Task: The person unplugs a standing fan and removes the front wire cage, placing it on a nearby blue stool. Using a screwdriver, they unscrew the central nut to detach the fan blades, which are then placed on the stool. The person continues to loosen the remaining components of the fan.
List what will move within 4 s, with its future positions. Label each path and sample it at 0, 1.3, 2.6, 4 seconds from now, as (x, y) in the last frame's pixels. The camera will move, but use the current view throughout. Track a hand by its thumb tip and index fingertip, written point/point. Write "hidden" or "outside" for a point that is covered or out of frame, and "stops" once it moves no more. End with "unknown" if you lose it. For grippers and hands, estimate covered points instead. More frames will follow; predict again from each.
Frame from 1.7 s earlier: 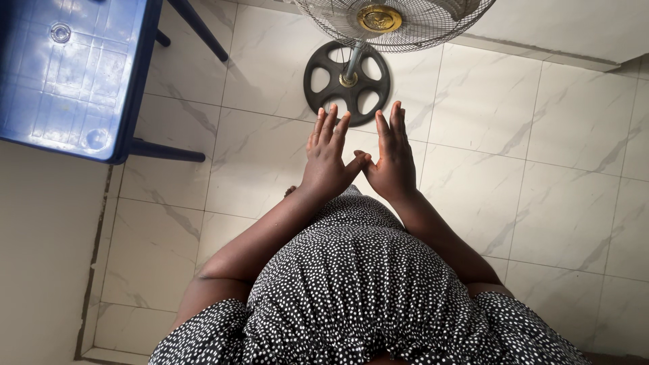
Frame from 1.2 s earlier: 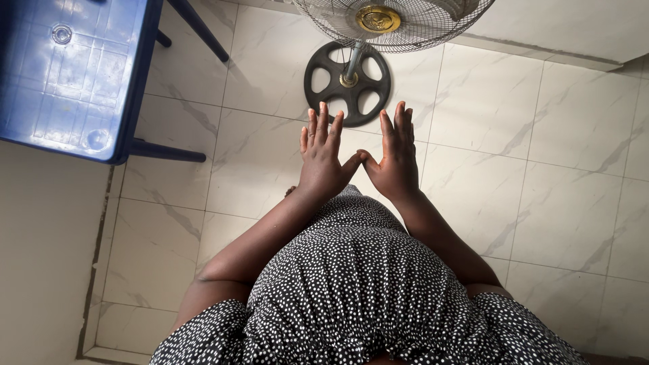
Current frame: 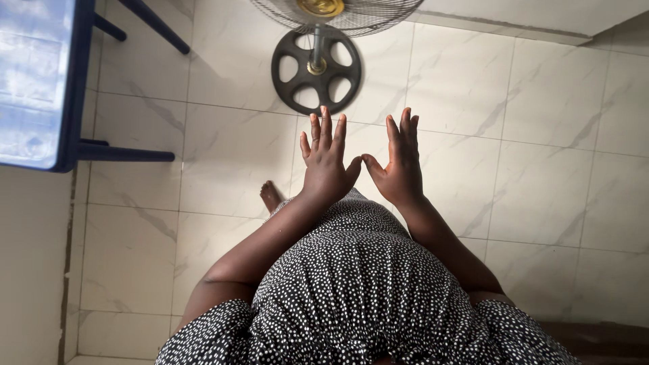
left hand: (360, 160)/(341, 116) (280, 77)/(210, 46) (261, 83)/(203, 71) outside
right hand: (365, 157)/(391, 118) (362, 84)/(392, 9) (334, 71)/(310, 7) outside

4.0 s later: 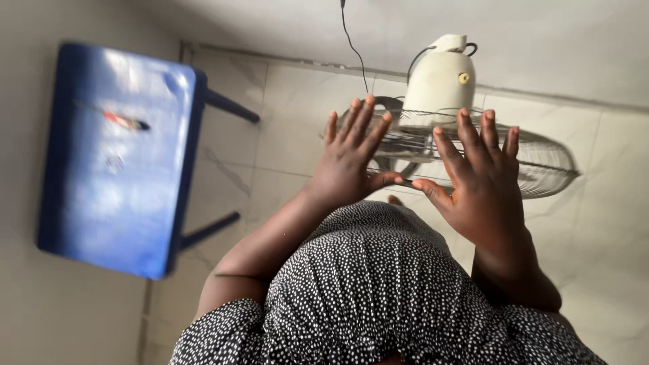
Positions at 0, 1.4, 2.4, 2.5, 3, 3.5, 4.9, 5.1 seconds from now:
black power cord with plug: (353, 49) (353, 49) outside outside (335, 6) (362, 12) (501, 11) (512, 45)
left hand: (402, 179)/(388, 112) (370, 71)/(372, 27) outside outside outside outside (404, 3)/(413, 2) (433, 22)/(442, 18)
right hand: (414, 185)/(437, 131) (344, 106)/(379, 60) (309, 11)/outside (310, 10)/outside (314, 4)/outside (318, 0)/outside outside/(633, 11) outside/(641, 15)

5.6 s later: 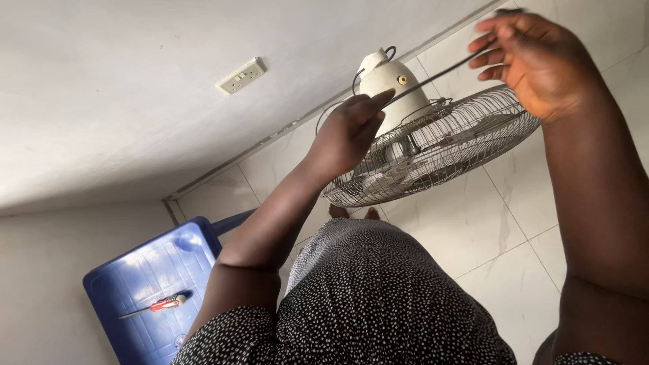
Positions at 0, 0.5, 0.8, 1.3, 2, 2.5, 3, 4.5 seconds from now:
black power cord with plug: (431, 79) (426, 80) (433, 97) (432, 98) (418, 125) stops
standing fan with wire cage: (414, 135) (414, 135) (414, 135) (414, 135) (414, 135) (414, 135) (427, 170) (393, 185)
left hand: (382, 114)/(392, 88) (382, 113)/(391, 92) (389, 129)/(397, 112) (393, 118)/(387, 100) (342, 148)/(325, 135) (324, 177)/(329, 179) (346, 185)/(351, 182) (326, 173)/(333, 195)
right hand: (505, 36)/(487, 26) (469, 79)/(475, 71) (477, 92)/(476, 86) (474, 100)/(466, 90) (508, 75)/(498, 52) (405, 208)/(392, 172) (375, 206)/(372, 194) (368, 205)/(368, 198)

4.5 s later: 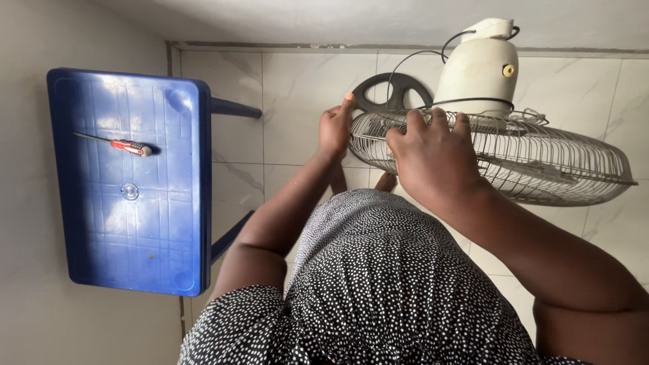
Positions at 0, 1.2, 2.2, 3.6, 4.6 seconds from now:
standing fan with wire cage: (477, 137) (477, 137) (468, 145) (470, 148) (482, 151)
left hand: (349, 96)/(345, 123) (342, 113)/(345, 136) (339, 112)/(345, 138) (352, 120)/(348, 141) (361, 122)/(353, 143)
right hand: (403, 148)/(405, 141) (394, 154)/(404, 145) (363, 135)/(374, 129) (363, 141)/(384, 133) (367, 144)/(386, 136)

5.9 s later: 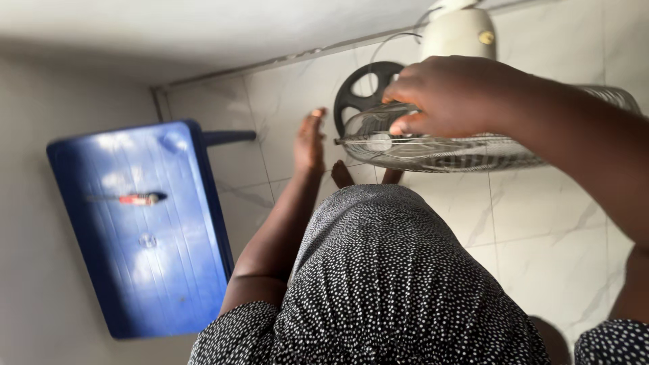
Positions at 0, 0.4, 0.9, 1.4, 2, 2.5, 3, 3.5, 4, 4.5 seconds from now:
standing fan with wire cage: (467, 106) (461, 99) (461, 99) (461, 99) (464, 101) (464, 98) (468, 96) (472, 97) (424, 118) (430, 131)
left hand: (315, 116)/(323, 112) (410, 116)/(403, 76) (593, 165)/(626, 99) (603, 120)/(610, 77) (612, 119)/(600, 81) (610, 112)/(598, 80) (614, 111)/(601, 86) (627, 106)/(616, 80) outside (486, 211)/(491, 199)
right hand: (396, 131)/(391, 98) (518, 132)/(535, 96) (643, 85)/(629, 84) (606, 86)/(595, 106) (607, 84)/(613, 112) (629, 81)/(611, 104) (628, 81)/(612, 103) (634, 81)/(614, 104) (547, 112)/(523, 112) (537, 118)/(518, 109)

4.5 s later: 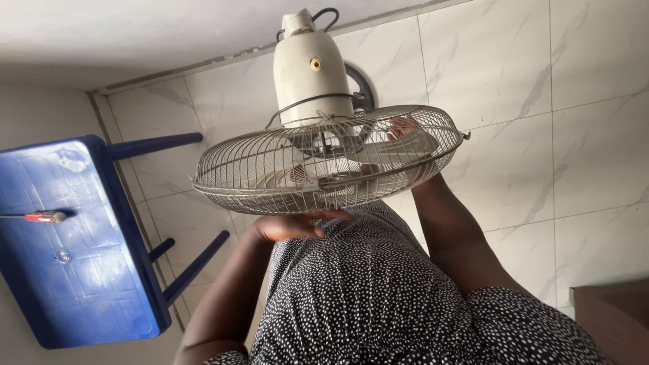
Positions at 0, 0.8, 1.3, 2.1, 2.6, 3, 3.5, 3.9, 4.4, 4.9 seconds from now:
standing fan with wire cage: (321, 140) (316, 143) (317, 142) (323, 139) (323, 142) (323, 144) (329, 143) (342, 133) (335, 137) (303, 152)
left hand: (325, 236)/(348, 217) (294, 151)/(319, 142) (296, 143)/(320, 133) (294, 145)/(315, 131) (296, 146)/(322, 136) (296, 148)/(321, 137) (281, 149)/(304, 137) (237, 143)/(261, 132) (219, 153)/(233, 139) (228, 142)/(237, 135)
right hand: (416, 123)/(403, 113) (408, 143)/(390, 131) (399, 128)/(376, 117) (390, 125)/(374, 120) (391, 131)/(374, 128) (397, 137)/(380, 125) (393, 138)/(378, 135) (485, 92)/(471, 88) (292, 222)/(292, 186) (234, 226)/(239, 208)

